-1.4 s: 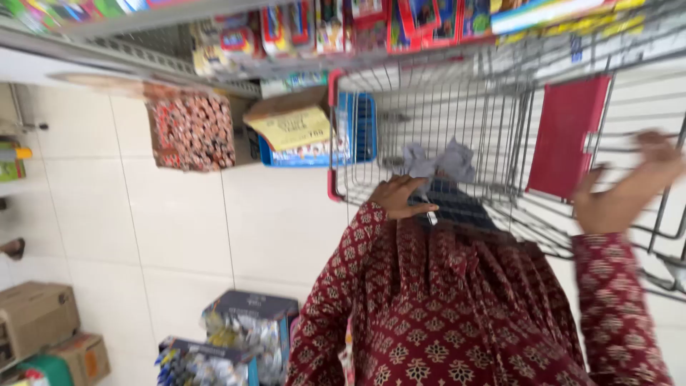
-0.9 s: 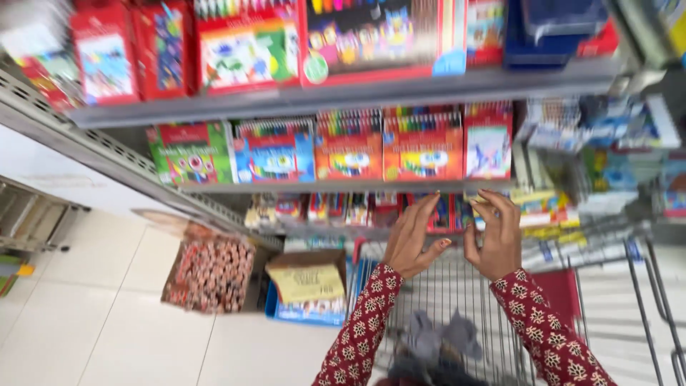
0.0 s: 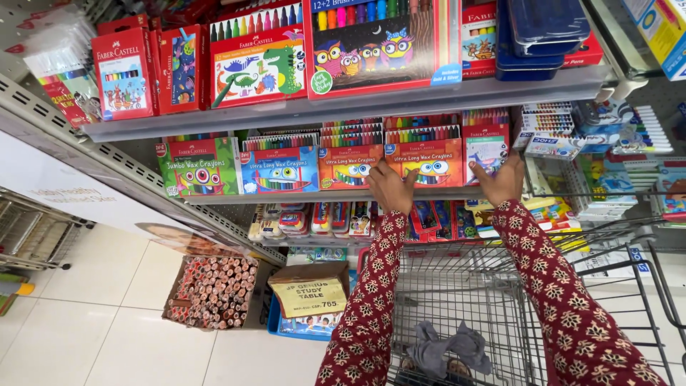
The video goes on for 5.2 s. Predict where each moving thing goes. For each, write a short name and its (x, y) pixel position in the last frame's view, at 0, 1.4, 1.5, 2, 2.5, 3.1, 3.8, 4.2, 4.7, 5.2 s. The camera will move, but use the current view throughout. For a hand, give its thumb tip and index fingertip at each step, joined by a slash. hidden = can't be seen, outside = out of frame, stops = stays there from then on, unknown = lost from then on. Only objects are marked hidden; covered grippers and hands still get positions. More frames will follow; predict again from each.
orange wax crayon box: (424, 159) (439, 277) (437, 306) (417, 361) (400, 297) stops
unicorn colour pencil box: (486, 147) (498, 292) (484, 313) (464, 370) (441, 315) stops
pair of dark blue pencil cases: (539, 35) (539, 35) (539, 35) (539, 35) (539, 35) (539, 35) outside outside (539, 235) (447, 352)
left hand: (416, 170)/(383, 163) (409, 278)/(396, 257) (410, 309)/(397, 289) (403, 360)/(388, 355) (406, 334)/(391, 312) (460, 234)/(443, 202) (536, 3)/(501, 10) (549, 30)/outside (494, 320)/(487, 283) (457, 382)/(432, 353)
right hand: (473, 165)/(512, 153) (500, 303)/(510, 295) (489, 332)/(496, 324) (478, 380)/(487, 385) (457, 337)/(459, 321) (472, 238)/(474, 225) (543, 4)/(543, 17) (570, 17)/outside (509, 330)/(545, 306) outside/(464, 369)

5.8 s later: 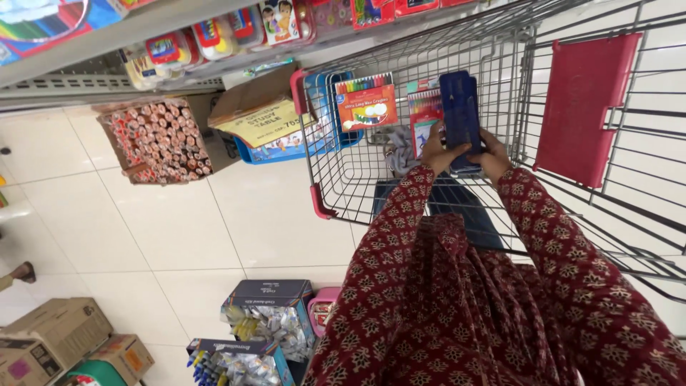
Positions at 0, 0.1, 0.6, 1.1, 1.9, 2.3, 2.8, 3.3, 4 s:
pair of dark blue pencil cases: (461, 118) (464, 110) (447, 136) stops
left hand: (468, 149)/(443, 120) (473, 146)/(444, 112) (441, 82)/(428, 62) outside unknown
right hand: (469, 158)/(471, 125) (472, 158)/(489, 120) (498, 88)/(515, 48) unknown

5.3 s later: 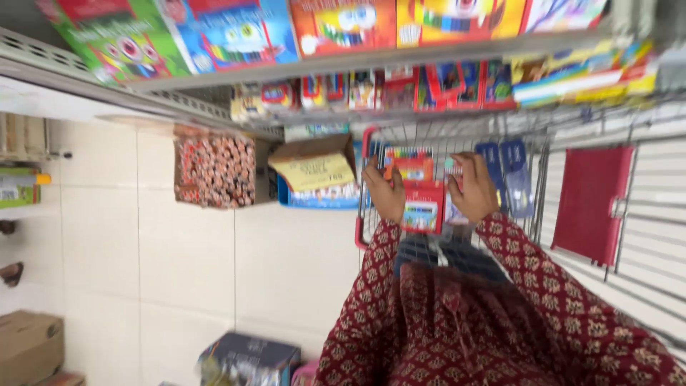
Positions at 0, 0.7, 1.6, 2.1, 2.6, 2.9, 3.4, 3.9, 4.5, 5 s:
owl brush pen box: outside outside outside outside (456, 202) (454, 234) (468, 228) (467, 217) (451, 223) (451, 223)
left hand: (395, 168)/(375, 157) outside outside (368, 72)/(289, 10) (433, 211)/(404, 185) (437, 239)/(407, 218) (441, 237)/(423, 220) (443, 223)/(428, 210) (411, 98)/(409, 85) outside
right hand: (451, 176)/(453, 155) (453, 21)/outside outside (552, 38)/outside (491, 212)/(502, 202) (484, 243)/(495, 238) (491, 243)/(509, 237) (489, 239)/(508, 221) (419, 99)/(428, 72) outside

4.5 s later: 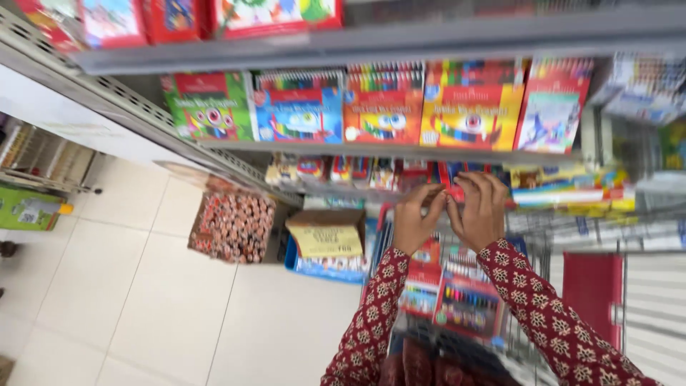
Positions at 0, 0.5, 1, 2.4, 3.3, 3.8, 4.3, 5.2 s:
dinosaur marker box: (277, 13) (277, 13) outside (463, 289) (470, 280) (432, 262) stops
left hand: (443, 195)/(442, 185) (332, 59)/(326, 52) (266, 12)/(242, 3) (439, 293)/(420, 266) (433, 295)/(413, 267) (445, 216)/(437, 191) (419, 53)/(409, 35) outside
right hand: (449, 197)/(458, 178) (369, 78)/(369, 45) (321, 18)/outside (486, 329)/(492, 316) (492, 311)/(499, 294) (479, 220)/(491, 192) (484, 51)/(507, 4) outside

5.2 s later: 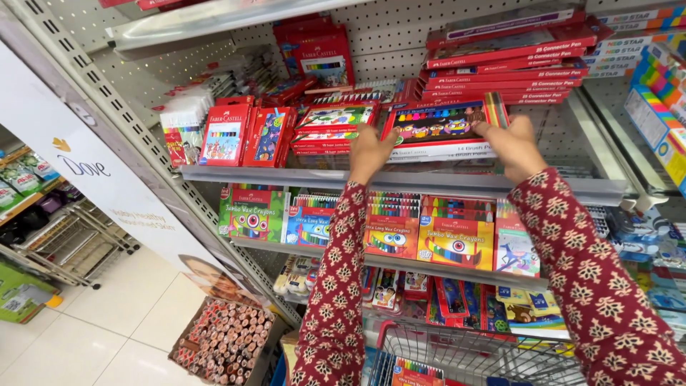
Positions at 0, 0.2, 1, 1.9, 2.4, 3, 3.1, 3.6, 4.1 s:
stack of owl brush pen boxes: (444, 128) (447, 125) (505, 221) outside outside outside stops
left hand: (398, 128)/(374, 133) (410, 133)/(369, 123) (435, 297)/(381, 241) outside outside outside/(501, 361) outside/(521, 345) (593, 286)/(594, 247) (674, 156)/(668, 131)
right hand: (476, 125)/(486, 129) (480, 125)/(482, 129) (556, 292)/(577, 230) outside outside outside/(542, 384) (543, 369)/(545, 364) (608, 252)/(621, 248) outside

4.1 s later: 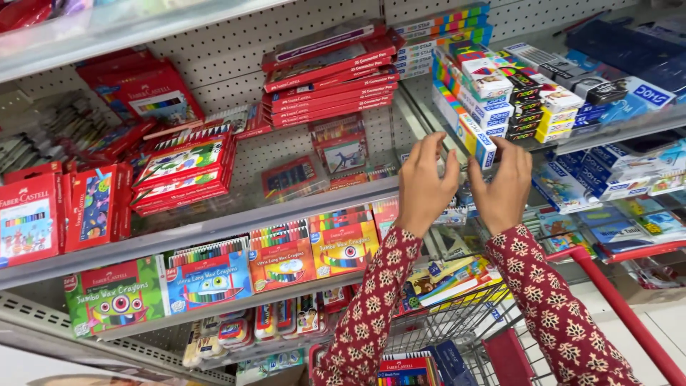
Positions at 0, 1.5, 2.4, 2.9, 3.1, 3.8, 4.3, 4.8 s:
stack of dinosaur marker boxes: (184, 166) (184, 166) (194, 171) (223, 168) (230, 167) (290, 269) outside outside
left hand: (451, 150)/(442, 130) (212, 177)/(194, 166) (138, 188)/(127, 201) (158, 169)/(163, 195) (172, 172)/(176, 193) (238, 310)/(177, 297) outside outside
right hand: (473, 159)/(495, 138) (256, 185)/(258, 154) (220, 195)/(203, 163) (231, 165)/(253, 170) (236, 160)/(249, 163) (335, 292)/(340, 242) outside outside

